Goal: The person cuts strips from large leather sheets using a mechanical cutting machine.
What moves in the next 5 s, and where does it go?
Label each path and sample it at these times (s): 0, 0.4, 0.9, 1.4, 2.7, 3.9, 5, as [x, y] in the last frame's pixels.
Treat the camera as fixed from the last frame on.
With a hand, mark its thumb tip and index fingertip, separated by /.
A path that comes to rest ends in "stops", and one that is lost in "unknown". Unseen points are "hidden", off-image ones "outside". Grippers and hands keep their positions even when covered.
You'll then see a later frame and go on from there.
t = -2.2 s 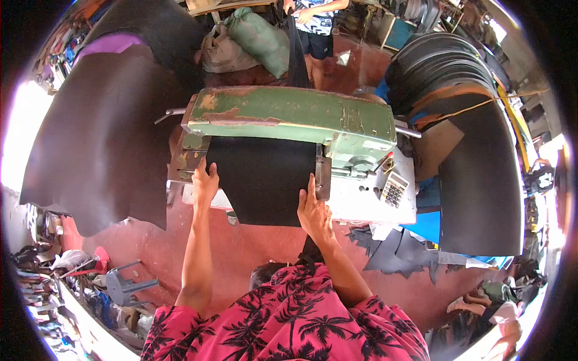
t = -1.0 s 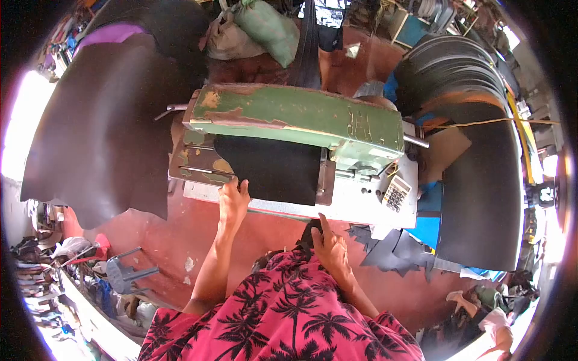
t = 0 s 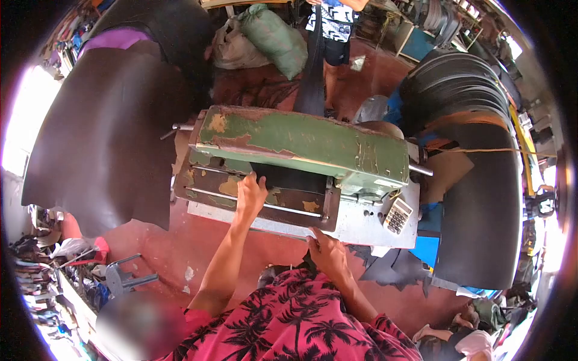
long black leather piece: [289, 178] [290, 178] [269, 116] [274, 116] [272, 65] [260, 239] [287, 265]
left hand: [263, 178]/[256, 180] [268, 182]/[257, 174] [250, 81]/[242, 76] [254, 107]/[251, 113] [250, 55]/[249, 62] [222, 195]/[220, 193] [269, 267]/[270, 260]
right hand: [310, 239]/[314, 229] [302, 218]/[308, 201] [300, 209]/[308, 191] [304, 202]/[318, 190] [302, 202]/[314, 191] [312, 197]/[304, 198] [289, 307]/[287, 296]

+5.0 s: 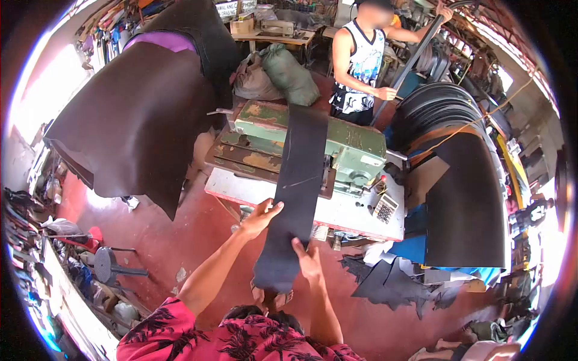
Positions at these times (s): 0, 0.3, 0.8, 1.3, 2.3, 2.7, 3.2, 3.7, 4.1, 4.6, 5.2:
long black leather piece: [296, 194] [287, 207] [272, 223] [286, 218] [294, 207] [296, 205] [296, 201] [297, 198] [299, 195] stops
left hand: [280, 203]/[279, 207] [274, 197]/[271, 202] [257, 236]/[245, 217] [276, 216]/[263, 196] [282, 222]/[270, 199] [282, 221]/[271, 200] [281, 219]/[269, 197] [286, 208]/[274, 188] [290, 194]/[279, 176] [280, 205]/[277, 196] [278, 212]/[276, 204]
right hand: [293, 243]/[291, 238] [274, 283]/[276, 274] [268, 281]/[284, 269] [283, 262]/[301, 249] [306, 213]/[318, 203] [311, 201]/[320, 191] [311, 195]/[321, 183] [311, 192]/[321, 181] stops

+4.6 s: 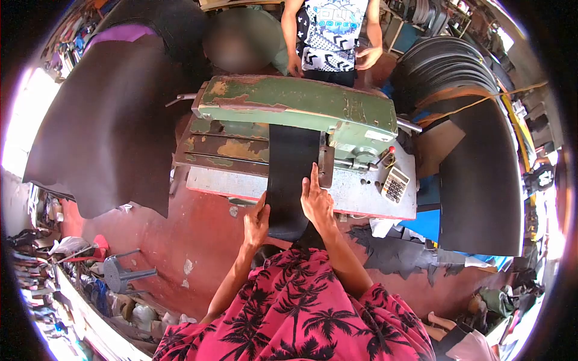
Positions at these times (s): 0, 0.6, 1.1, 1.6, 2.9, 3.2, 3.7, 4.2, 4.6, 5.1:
long black leather piece: [291, 182] [292, 186] [291, 187] [291, 188] [279, 202] [280, 202] [282, 196] [283, 193] [285, 187] [288, 177]
left hand: [268, 205]/[264, 193] [267, 212]/[264, 202] [268, 217]/[266, 207] [267, 211]/[266, 202] [256, 200]/[251, 189] [255, 196]/[251, 186] [253, 194]/[246, 184] [253, 197]/[247, 188] [255, 183]/[249, 172] [257, 176]/[253, 166]

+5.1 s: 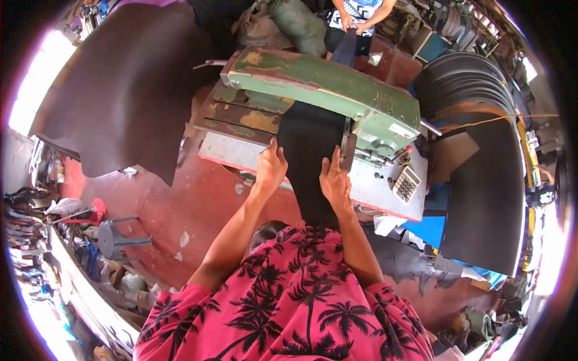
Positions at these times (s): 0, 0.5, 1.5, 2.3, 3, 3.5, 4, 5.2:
long black leather piece: [310, 155] [312, 144] [320, 134] [329, 127] [333, 134] [330, 128] hidden hidden
bunch of black leather strips: hidden hidden hidden [345, 52] [336, 58] [332, 47] [335, 38] hidden
left hand: [280, 149]/[276, 139] [290, 140]/[284, 131] [317, 161]/[310, 153] [334, 147]/[317, 133] [339, 147]/[324, 130] [318, 135]/[320, 123] [320, 136]/[318, 130] [319, 127]/[314, 127]
right hand: [326, 160]/[340, 147] [326, 161]/[340, 146] [354, 177]/[358, 165] [348, 66]/[351, 71] [326, 56]/[329, 61] [318, 47]/[322, 50] [326, 31]/[333, 33] [412, 194]/[420, 199]

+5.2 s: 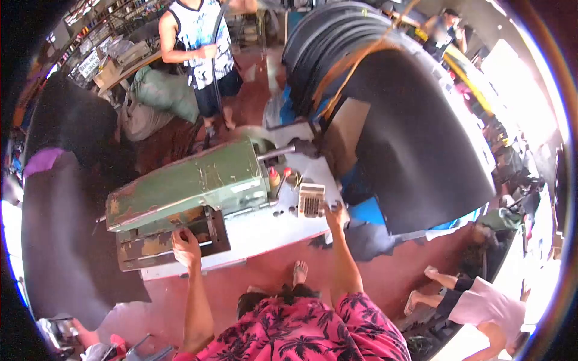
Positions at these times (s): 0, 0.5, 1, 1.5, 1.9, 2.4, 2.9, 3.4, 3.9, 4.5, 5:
large glossy black leather sheet: [420, 144] [420, 144] [420, 144] [420, 144] [420, 144] [420, 144] [420, 144] [420, 144] [420, 144] [420, 144] [415, 130]
left hand: [186, 230]/[183, 231] [185, 229]/[182, 230] [185, 228]/[183, 231] [184, 230]/[182, 231] [185, 229]/[183, 230] [185, 228]/[183, 226] [191, 227]/[189, 222] [193, 225]/[191, 222] [193, 233]/[192, 230] [186, 234]/[183, 230] unknown
right hand: [324, 204]/[338, 200] [310, 211]/[330, 201] [315, 203]/[332, 197] [324, 207]/[332, 202] [323, 215]/[331, 207] [324, 299]/[327, 295] outside outside outside [415, 342]/[416, 333] unknown

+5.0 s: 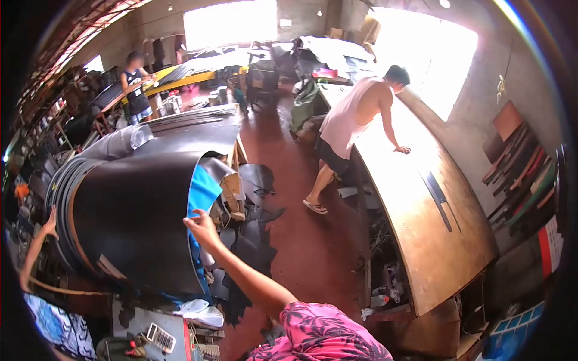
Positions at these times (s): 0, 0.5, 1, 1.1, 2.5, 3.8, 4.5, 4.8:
large glossy black leather sheet: [135, 216] [137, 201] [154, 201] [156, 209] [177, 202] [271, 329] outside outside

